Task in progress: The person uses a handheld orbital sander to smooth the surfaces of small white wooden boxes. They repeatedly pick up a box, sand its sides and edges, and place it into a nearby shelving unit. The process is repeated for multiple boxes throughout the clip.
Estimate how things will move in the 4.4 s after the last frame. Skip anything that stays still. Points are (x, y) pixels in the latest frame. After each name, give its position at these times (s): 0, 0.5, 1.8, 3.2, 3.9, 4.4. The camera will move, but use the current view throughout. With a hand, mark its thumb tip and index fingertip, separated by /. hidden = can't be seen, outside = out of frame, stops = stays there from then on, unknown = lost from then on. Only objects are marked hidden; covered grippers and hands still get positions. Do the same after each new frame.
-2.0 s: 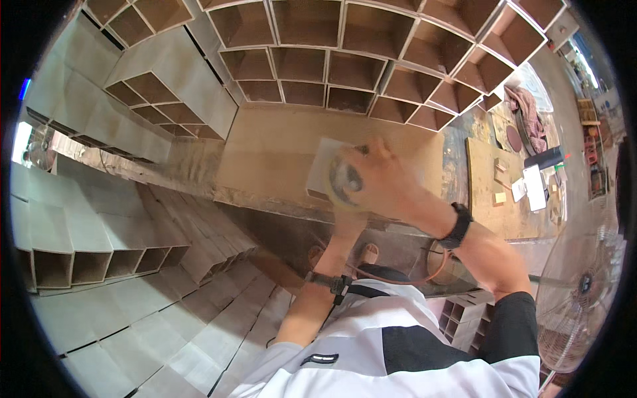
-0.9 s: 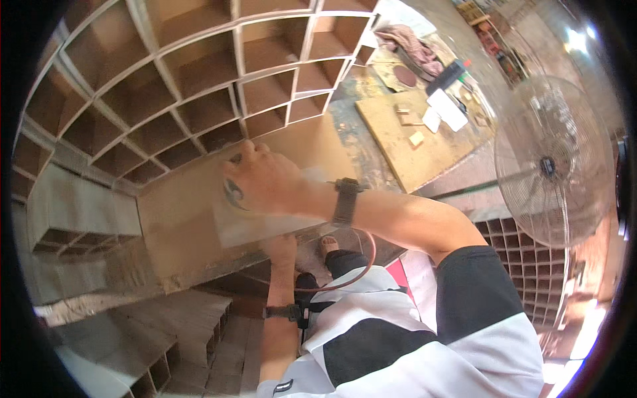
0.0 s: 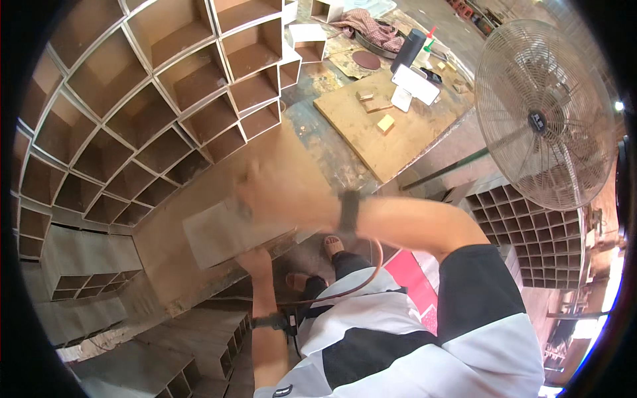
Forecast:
pneumatic orbital sander: (249, 197) (245, 189) (335, 151) (331, 162) (374, 148) (370, 116)
pair of white wooden boxes: (237, 229) (226, 233) (135, 305) hidden hidden hidden
small white wooden box: hidden hidden outside outside outside (237, 216)
small white wooden box: hidden hidden outside outside outside (283, 184)
orange air hose: (364, 283) (366, 264) (334, 295) (287, 294) (358, 272) (393, 236)
left hand: (254, 235)/(243, 226) (245, 243)/(240, 238) (139, 335)/(132, 321) unknown
right hand: (251, 218)/(243, 200) (254, 194)/(254, 186) (354, 142)/(333, 150) (355, 159)/(333, 161) (398, 141)/(381, 143) (392, 104)/(376, 105)

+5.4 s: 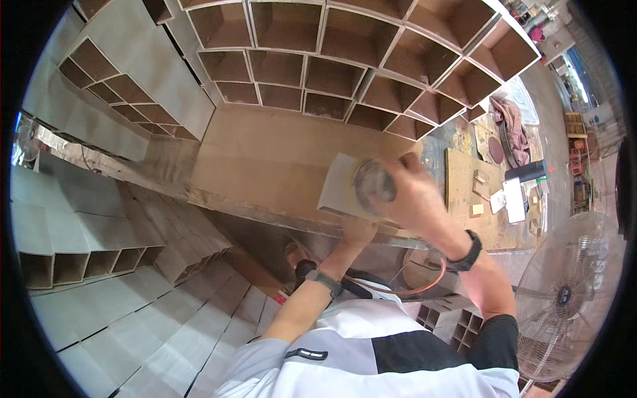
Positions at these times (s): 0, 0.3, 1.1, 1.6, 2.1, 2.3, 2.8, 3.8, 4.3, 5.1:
pneumatic orbital sander: (374, 186) (367, 154) (392, 182) (399, 210) (396, 211) (409, 182) (455, 188) (405, 180) (331, 176) (350, 150)
small white wooden box: (345, 186) (350, 189) (343, 190) (333, 189) (315, 181) (320, 178) (324, 180) (334, 179) stops
small white wooden box: (396, 199) (402, 204) (394, 203) (390, 199) (375, 192) (376, 197) (383, 196) (386, 210) stops
orange air hose: (423, 289) (422, 272) (424, 290) (430, 299) (427, 304) (430, 302) (440, 296) (433, 297) (406, 283) (408, 276)
left hand: (381, 203)/(372, 183) (376, 221)/(371, 198) (376, 214)/(365, 188) (361, 217)/(360, 201) (345, 207)/(346, 197) (354, 211)/(349, 197) (355, 211)/(353, 205) (362, 217)/(354, 192) (353, 205)/(347, 197) (360, 214)/(357, 197)
right hand: (377, 202)/(378, 160) (365, 169)/(367, 136) (390, 193)/(397, 162) (397, 220)/(405, 192) (395, 216)/(398, 200) (410, 187)/(413, 171) (457, 190)/(470, 169) (405, 194)/(413, 157) (333, 180)/(330, 153) (349, 156)/(351, 130)

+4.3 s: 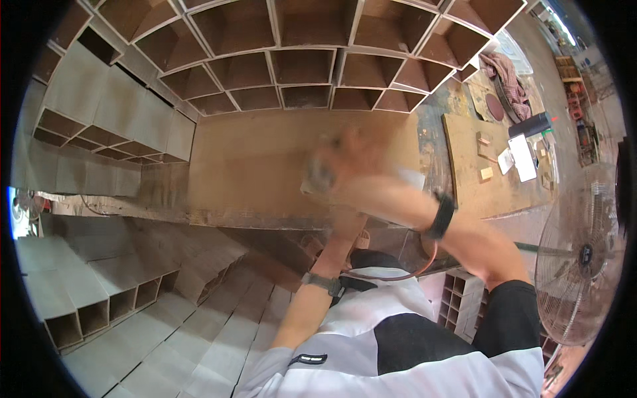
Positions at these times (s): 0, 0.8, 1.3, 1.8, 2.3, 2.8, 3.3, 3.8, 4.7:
pneumatic orbital sander: (325, 169) (342, 138) (402, 169) (379, 205) (470, 180) (475, 186) (488, 182) (472, 167) (306, 178)
small white wooden box: (332, 175) (335, 172) (326, 170) (317, 168) (315, 164) (316, 160) (315, 163) (317, 161) (328, 164)
small white wooden box: (392, 189) (392, 194) (386, 192) (387, 183) (387, 186) (387, 186) (382, 181) (378, 178) (387, 175)
orange air hose: (422, 270) (423, 260) (434, 288) (432, 296) (433, 290) (446, 288) (458, 286) (463, 284) (418, 253)
left hand: (358, 191)/(350, 183) (367, 199)/(360, 182) (358, 203)/(355, 186) (353, 193)/(352, 181) (339, 200)/(329, 179) (307, 184)/(307, 178) (400, 210)/(397, 200) (345, 206)/(325, 195) (356, 192)/(349, 179)
right hand: (329, 174)/(320, 145) (341, 145)/(338, 117) (400, 175)/(406, 146) (383, 212)/(389, 186) (473, 184)/(488, 161) (479, 192)/(489, 166) (491, 190)/(502, 163) (476, 176)/(486, 142) (312, 167)/(304, 139)

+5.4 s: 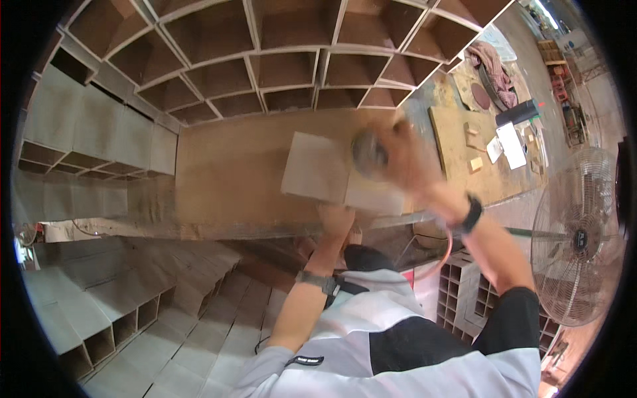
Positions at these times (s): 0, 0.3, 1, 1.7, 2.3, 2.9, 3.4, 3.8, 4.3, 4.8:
pneumatic orbital sander: (371, 151) (377, 165) (357, 199) (470, 185) (430, 160) (302, 157) (296, 139) (320, 169) (386, 154) (385, 176)
small white wooden box: (317, 167) (315, 169) (296, 168) (300, 139) (312, 170) (315, 181) (315, 179) (309, 175) (310, 176) (295, 175)
small white wooden box: (377, 186) (373, 185) (356, 175) (343, 166) (368, 179) (377, 189) (374, 187) (370, 183) (370, 185) (350, 182)
orange air hose: (432, 271) (433, 280) (428, 286) (448, 284) (459, 279) (405, 263) (405, 253) (410, 274) (433, 276) (431, 287)
left hand: (354, 198)/(343, 179) (349, 190)/(344, 172) (337, 187)/(329, 176) (307, 191)/(311, 182) (339, 216)/(313, 202) (341, 192)/(327, 181) (349, 200)/(341, 185) (348, 203)/(338, 182) (342, 205)/(334, 183) (334, 200)/(326, 183)
right hand: (375, 162)/(370, 134) (382, 173)/(378, 143) (362, 207)/(356, 178) (472, 190)/(484, 166) (434, 172)/(437, 126) (311, 165)/(296, 135) (299, 147)/(297, 117) (325, 179)/(315, 147) (381, 167)/(383, 133) (381, 192)/(380, 166)

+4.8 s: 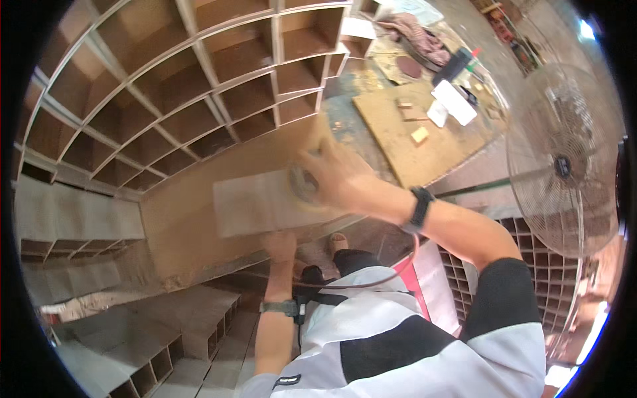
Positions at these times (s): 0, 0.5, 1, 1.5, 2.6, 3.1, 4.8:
pneumatic orbital sander: (309, 183) (339, 132) (394, 152) (383, 157) (387, 143) (392, 135) (398, 114)
orange air hose: (392, 276) (398, 262) (380, 273) (338, 285) (300, 290) (337, 258) (367, 249)
left hand: (287, 218)/(275, 205) (267, 231)/(259, 224) (407, 203)/(386, 190) (401, 201)/(376, 197) (402, 186)/(378, 177) (403, 180)/(379, 170) (282, 261)/(276, 256)
right hand: (310, 199)/(300, 176) (346, 136)/(347, 106) (412, 151)/(392, 144) (412, 155)/(379, 153) (395, 173)/(380, 174) (411, 169)/(393, 167) (412, 122)/(397, 125)

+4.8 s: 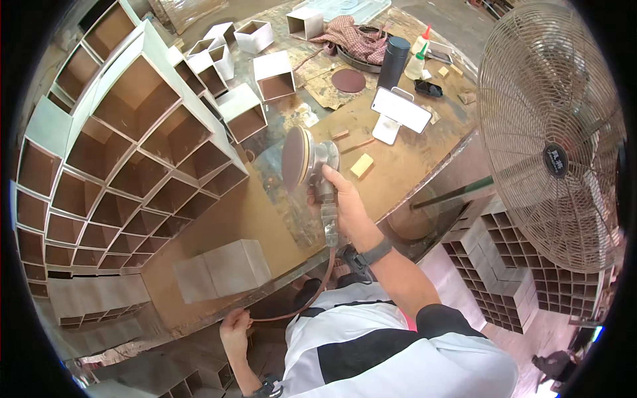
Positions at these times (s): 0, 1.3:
pneumatic orbital sander: (311, 161) (308, 131)
orange air hose: (307, 304) (302, 284)
left hand: (245, 314)/(243, 309) (238, 296)/(236, 290)
right hand: (327, 167)/(315, 172) (319, 138)/(316, 143)

